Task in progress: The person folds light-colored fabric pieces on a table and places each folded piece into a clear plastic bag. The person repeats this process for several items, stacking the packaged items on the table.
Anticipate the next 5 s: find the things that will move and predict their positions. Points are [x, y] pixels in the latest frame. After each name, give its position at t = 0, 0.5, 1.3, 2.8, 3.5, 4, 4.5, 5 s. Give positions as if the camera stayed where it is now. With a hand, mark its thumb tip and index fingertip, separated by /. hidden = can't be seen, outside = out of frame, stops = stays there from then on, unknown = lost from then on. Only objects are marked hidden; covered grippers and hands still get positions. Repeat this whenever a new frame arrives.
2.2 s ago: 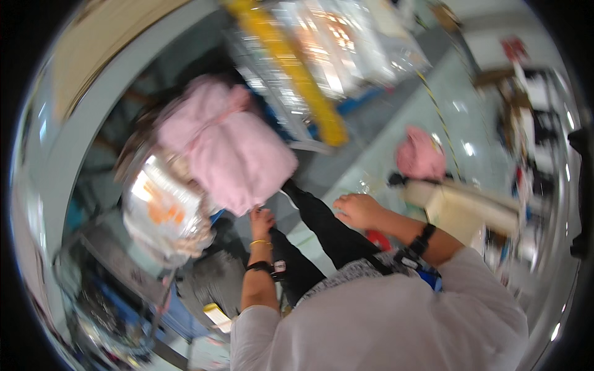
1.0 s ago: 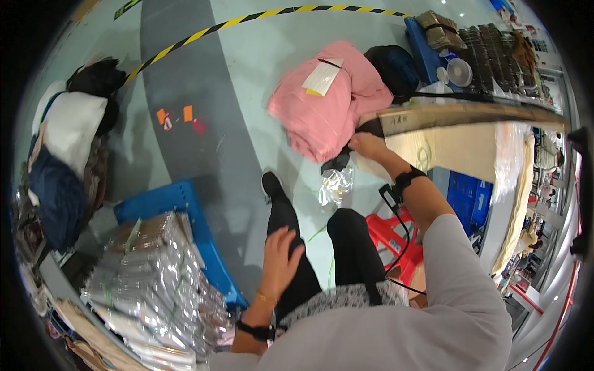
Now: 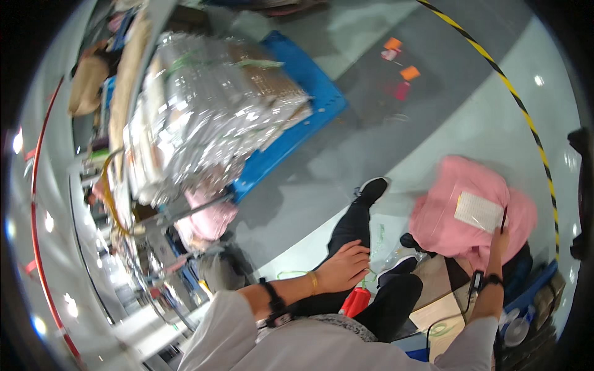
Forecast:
pink fabric bundle with paper tag: [471, 211] [432, 252] [200, 267] [202, 204] stops
knotted pink fabric bundle: [450, 228] [450, 228] [450, 228] [450, 228] [450, 228] [455, 230] [450, 218] [405, 213]
left hand: [367, 272]/[369, 266] [302, 307]/[302, 303] [229, 313]/[237, 306] [215, 249]/[215, 253] [295, 263]/[300, 245] [319, 238]/[319, 222] [317, 231]/[317, 217] [317, 249]/[314, 230]
right hand: [497, 226]/[501, 225] [420, 295]/[430, 299] [164, 313]/[165, 309] [290, 318]/[296, 319] [409, 273]/[408, 275] [468, 226]/[474, 229] [472, 182]/[476, 182] [434, 231]/[435, 221]

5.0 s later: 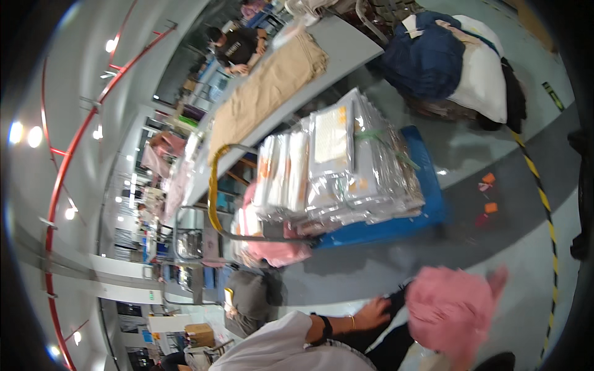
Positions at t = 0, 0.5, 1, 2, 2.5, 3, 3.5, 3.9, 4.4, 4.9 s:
knotted pink fabric bundle: [453, 311] [302, 320] [279, 319] [247, 218] [276, 221] [282, 245] stops
left hand: [388, 316]/[390, 302] [264, 211]/[263, 205] [282, 318]/[292, 314] [251, 255]/[259, 252] [259, 265]/[265, 264] [121, 216]/[122, 212] [109, 227]/[108, 230] [110, 297]/[116, 301] [185, 369]/outside [316, 317]/[336, 307]
right hand: [468, 326]/[470, 320] outside [231, 359]/[235, 353] [215, 243]/[220, 239] [263, 246]/[267, 240] [255, 243]/[263, 240] [290, 308]/[295, 310] [267, 344]/[268, 345] [274, 354]/[274, 353] outside/[310, 370]

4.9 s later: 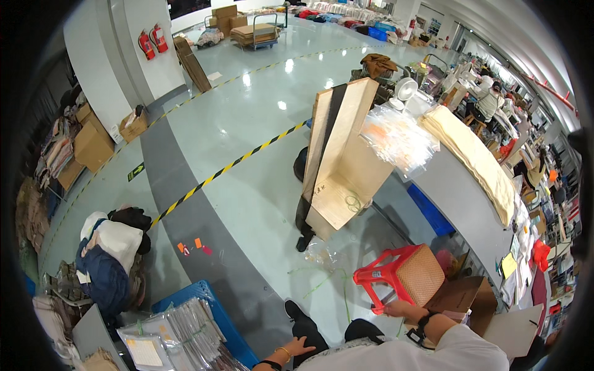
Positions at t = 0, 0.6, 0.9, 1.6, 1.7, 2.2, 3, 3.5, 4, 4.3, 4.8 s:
clear plastic bag: [321, 253] [321, 253] [319, 254] [320, 255] [323, 250] [384, 201] [474, 157] [497, 186] [483, 195] [489, 207] [497, 222]
left hand: [315, 347]/[305, 338] [317, 334]/[310, 325] [305, 336]/[301, 329] [317, 329]/[308, 323] [314, 308]/[308, 307] [360, 196]/[364, 201] [458, 159]/[461, 165] [482, 192]/[489, 200] [476, 212]/[479, 216] [482, 216]/[485, 224] [489, 229]/[490, 243]
right hand: [382, 313]/[385, 313] [340, 270]/[342, 271] [330, 254]/[334, 247] [327, 249]/[326, 248] [333, 243]/[331, 242] [399, 200]/[398, 205] [488, 165]/[484, 170] [513, 206]/[508, 211] [479, 219]/[482, 217] [481, 223]/[484, 221] [486, 237]/[489, 237]

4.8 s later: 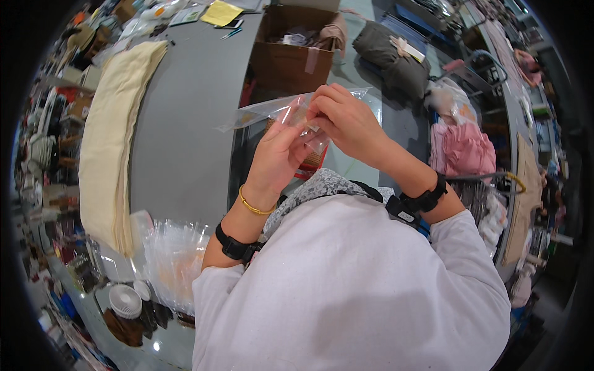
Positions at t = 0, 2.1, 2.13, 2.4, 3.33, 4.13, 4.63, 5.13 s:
clear plastic bag: [290, 113] [333, 101] [333, 98] [341, 99] [357, 102] [308, 97] [238, 5] [251, 1]
left hand: [298, 121]/[304, 99] [327, 106]/[334, 95] [324, 105]/[331, 94] [319, 105]/[328, 95] [176, 176]/[184, 164] unknown
right hand: [316, 121]/[316, 117] [338, 112]/[340, 109] [335, 112]/[336, 108] [324, 112]/[325, 106] [379, 116]/[377, 119] [312, 76]/[312, 79] outside [301, 10]/[302, 15]

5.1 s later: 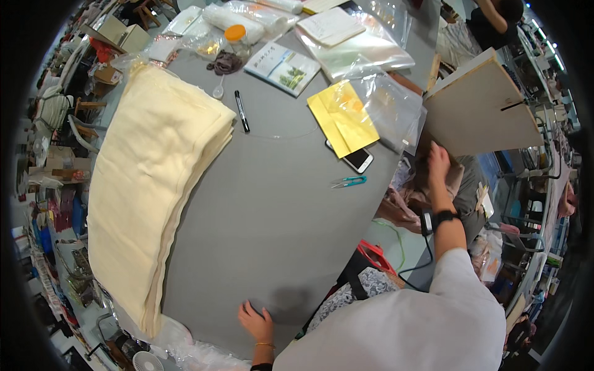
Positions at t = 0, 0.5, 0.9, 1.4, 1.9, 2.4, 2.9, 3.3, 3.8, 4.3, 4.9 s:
stack of clear plastic bags: [209, 358] [209, 358] [209, 358] [209, 358] [209, 358] [220, 358] [221, 345] [219, 357] [216, 368] stops
sheer cream fabric piece: [144, 176] [144, 176] [144, 176] [144, 176] [144, 176] [144, 176] [144, 176] [144, 176] [144, 176] [133, 170] [134, 176]
left hand: [263, 311]/[247, 302] [264, 316]/[249, 308] [263, 308]/[248, 301] [306, 318]/[285, 320] [270, 341]/[251, 352] [241, 357]/[224, 369] outside outside outside outside [148, 246]/[157, 238]
right hand: [433, 145]/[430, 151] [390, 276]/[399, 278] [377, 261]/[381, 263] [351, 218]/[355, 208] [307, 266]/[287, 258] [286, 270]/[265, 268] [271, 354]/[263, 360] [258, 358]/[250, 363] [261, 279]/[251, 278] [215, 126]/[218, 118] [212, 92]/[202, 89]

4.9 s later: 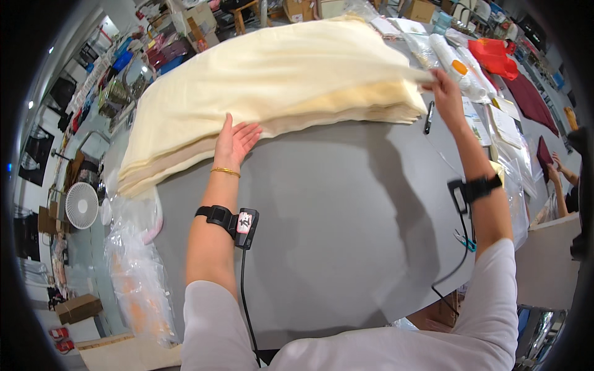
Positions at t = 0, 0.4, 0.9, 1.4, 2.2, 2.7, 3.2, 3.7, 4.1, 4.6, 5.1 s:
sheer cream fabric piece: [265, 79] [301, 142] [260, 205] [277, 221] [272, 214] [291, 224] [289, 221] [290, 249] [265, 258] [260, 245] [259, 248]
left hand: [233, 117]/[248, 123] [191, 202]/[201, 210] [189, 257]/[184, 244] [298, 235]/[301, 225] [333, 223]/[335, 215] [286, 137]/[297, 125] [300, 128]/[311, 126] [295, 304]/[300, 300] [266, 356]/[260, 352] [287, 214]/[285, 208] [300, 240]/[296, 236]
right hand: [431, 78]/[425, 70] [378, 305]/[365, 300] [346, 302]/[347, 291] [415, 229]/[420, 226] [423, 240]/[432, 237] [438, 267]/[445, 269] [447, 282]/[449, 283] [479, 273]/[477, 275] [372, 245]/[366, 242] [311, 264]/[307, 258] [337, 254]/[332, 251]

